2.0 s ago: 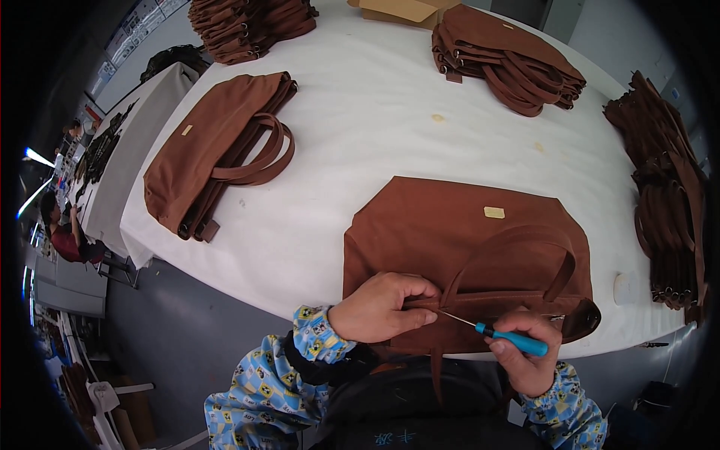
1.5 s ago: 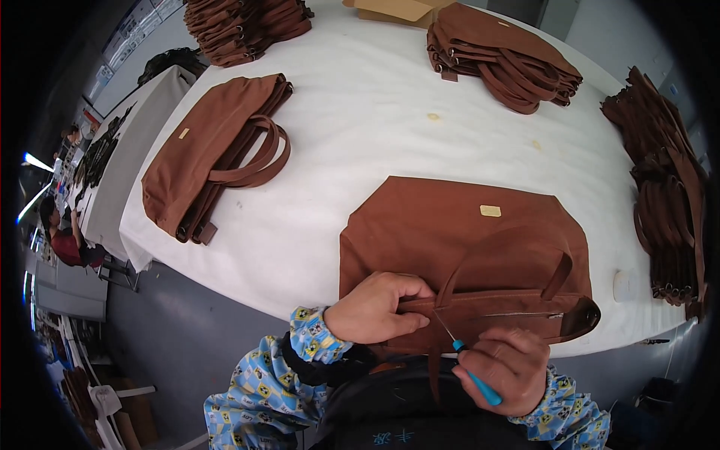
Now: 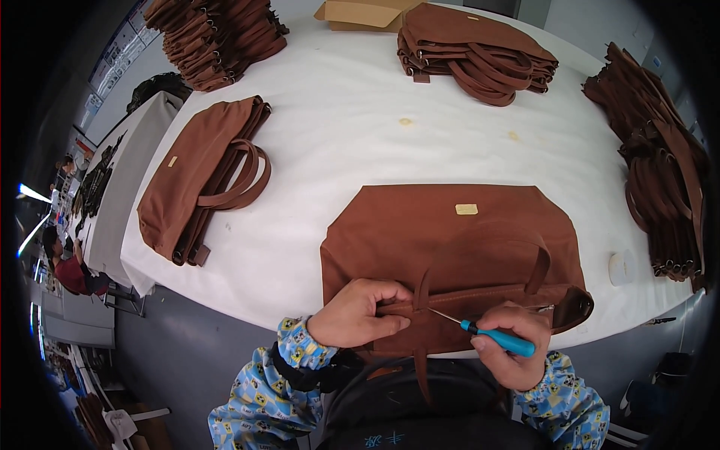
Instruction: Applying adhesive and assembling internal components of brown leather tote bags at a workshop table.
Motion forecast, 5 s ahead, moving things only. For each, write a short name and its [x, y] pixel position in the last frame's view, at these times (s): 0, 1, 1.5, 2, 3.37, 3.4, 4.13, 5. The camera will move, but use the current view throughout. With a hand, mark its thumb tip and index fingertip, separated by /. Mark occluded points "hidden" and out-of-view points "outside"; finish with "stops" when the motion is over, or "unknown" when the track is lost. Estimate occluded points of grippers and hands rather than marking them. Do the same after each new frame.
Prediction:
blue-handled awl: [491, 334] [480, 349] [662, 295] [643, 278] [491, 330] [490, 331] [489, 330] [499, 332]
brown leather tote bag: [450, 263] [452, 264] [472, 261] [472, 251] [439, 250] [439, 250] [441, 249] [445, 249]
left hand: [404, 324]/[411, 308] [382, 369]/[403, 333] [383, 348]/[386, 326] [373, 334]/[384, 294] [413, 333]/[402, 297] [413, 333]/[402, 296] [415, 331]/[402, 295] [406, 336]/[398, 297]
right hand: [473, 341]/[484, 326] [468, 364]/[468, 345] [663, 286]/[660, 291] [641, 267]/[643, 274] [485, 334]/[487, 322] [485, 334]/[487, 322] [482, 335]/[485, 322] [493, 337]/[497, 322]

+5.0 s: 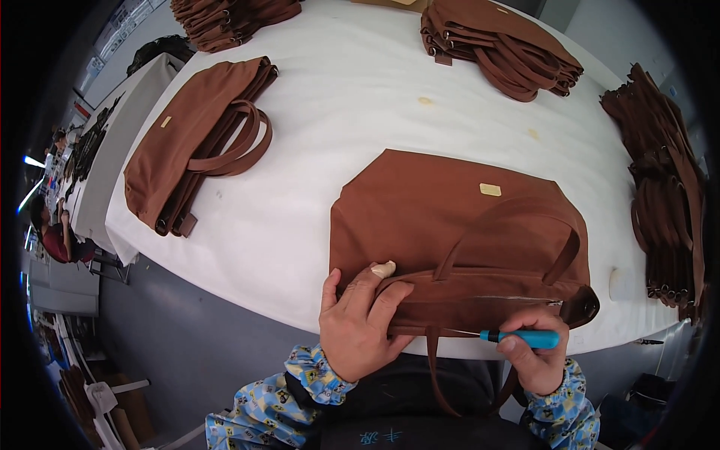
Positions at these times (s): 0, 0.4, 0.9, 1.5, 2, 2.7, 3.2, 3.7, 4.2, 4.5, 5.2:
blue-handled awl: [509, 337] [503, 341] [502, 343] [506, 353] [531, 366] [625, 324] [632, 305] [632, 310] [632, 316] [600, 327] hidden
brown leather tote bag: [459, 242] [459, 242] [459, 242] [459, 241] [463, 247] [461, 236] [508, 251] [198, 78] [213, 131] [205, 140] [183, 130]
left hand: [405, 330]/[405, 290] [405, 332]/[406, 285] [405, 330]/[405, 286] [404, 329]/[403, 287] [403, 334]/[395, 285] [381, 274]/[352, 230] [442, 255]/[446, 243] [119, 112]/[126, 99] [155, 181]/[155, 176] [137, 198]/[120, 201] [524, 86]/[525, 63]
right hand: [502, 342]/[508, 327] [492, 344]/[500, 334] [489, 348]/[498, 338] [490, 359]/[501, 346] [522, 376]/[534, 359] [636, 324]/[630, 318] [644, 314]/[634, 313] unknown

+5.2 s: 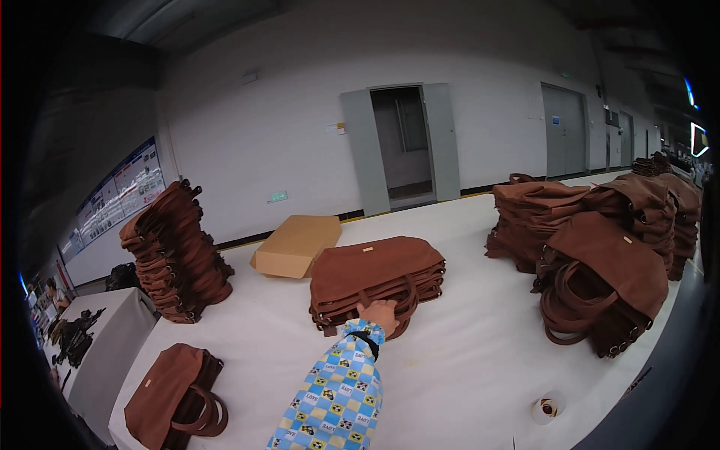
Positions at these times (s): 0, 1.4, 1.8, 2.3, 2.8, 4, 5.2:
blue-handled awl: hidden outside [590, 426] [578, 400] outside outside outside
brown leather tote bag: [375, 268] outside outside outside outside hidden outside
left hand: [396, 321]/[392, 299] outside outside outside outside unknown
right hand: outside outside [591, 427]/[589, 421] [572, 394]/[577, 398] [579, 448]/[579, 443] outside outside

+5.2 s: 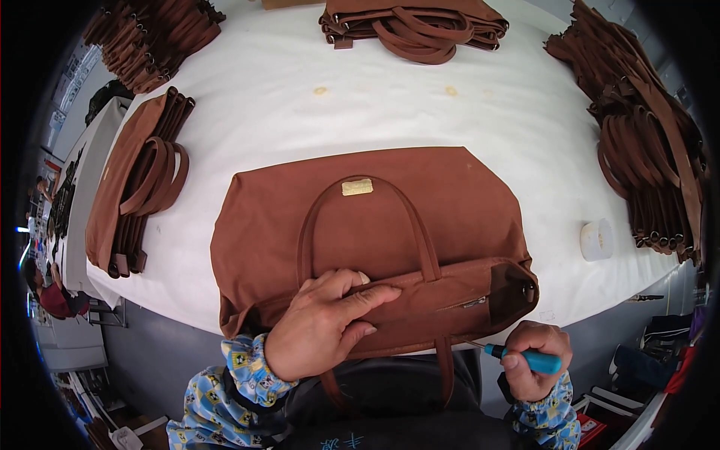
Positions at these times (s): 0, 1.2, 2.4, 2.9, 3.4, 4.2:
blue-handled awl: [513, 355] [497, 325] [625, 253] [646, 331] [392, 337] [384, 335]
brown leather tote bag: [372, 250] [361, 253] [384, 243] [355, 252] [341, 263] [329, 259]
left hand: [366, 331]/[393, 292] [370, 335]/[387, 310] [316, 316]/[319, 305] [293, 322]/[293, 302] [305, 330]/[317, 321] [308, 324]/[320, 316]
right hand: [504, 355]/[515, 347] [489, 330]/[502, 314] [619, 238]/[620, 246] [665, 310]/[653, 297] [389, 338]/[387, 324] [381, 334]/[383, 320]

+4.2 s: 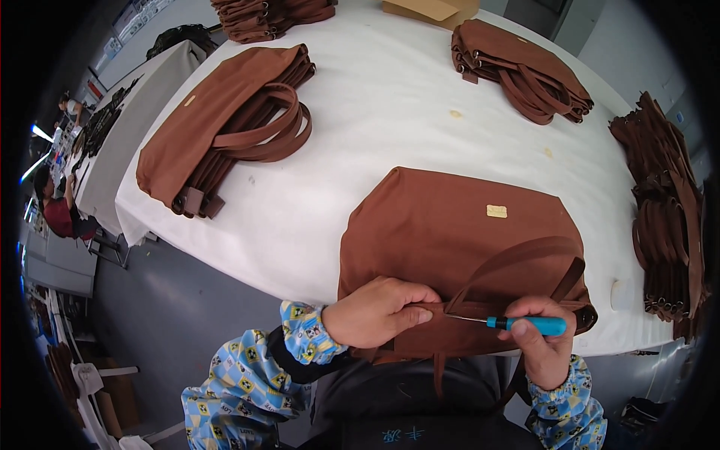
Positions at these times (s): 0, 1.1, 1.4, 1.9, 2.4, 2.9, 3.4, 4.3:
blue-handled awl: [513, 324] [504, 339] [514, 336] [532, 328] [521, 329] [475, 379] [644, 313] [553, 341]
brown leather tote bag: [464, 259] [462, 261] [463, 260] [465, 261] [463, 264] [486, 264] [485, 263] [470, 266]
left hand: [430, 313]/[434, 308] [429, 315]/[436, 308] [429, 317]/[436, 309] [429, 317]/[436, 310] [428, 318]/[437, 310] [418, 320]/[424, 307] [404, 326]/[408, 308] [424, 326]/[429, 306]
right hand: [514, 322]/[511, 313] [487, 350]/[495, 338] [507, 337]/[511, 327] [532, 323]/[529, 318] [519, 325]/[518, 319] [475, 375]/[483, 361] [646, 300]/[645, 309] [568, 344]/[558, 331]

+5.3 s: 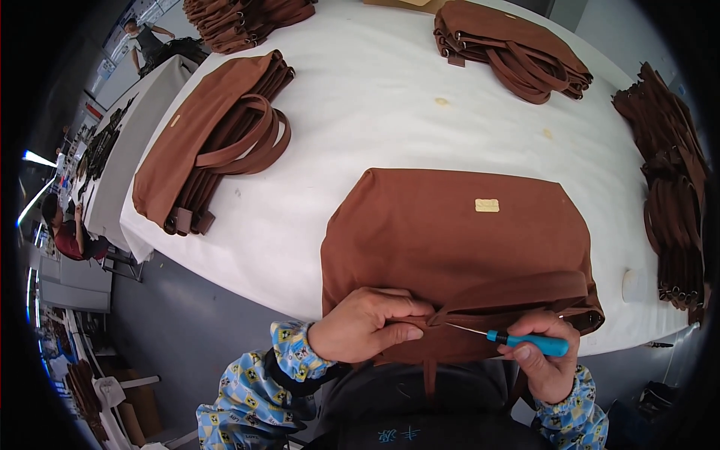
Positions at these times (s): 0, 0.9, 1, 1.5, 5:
blue-handled awl: [516, 340] [490, 367] [482, 377] [608, 340] hidden
brown leather tote bag: [457, 261] [462, 262] [465, 263] [479, 265] [438, 227]
left hand: [419, 334]/[430, 314] [418, 333]/[428, 313] [417, 332]/[425, 312] [402, 328]/[404, 318] [419, 301]/[428, 296]
right hand: [514, 347]/[514, 331] [481, 375]/[489, 359] [472, 381]/[481, 368] [613, 336]/[606, 331] unknown

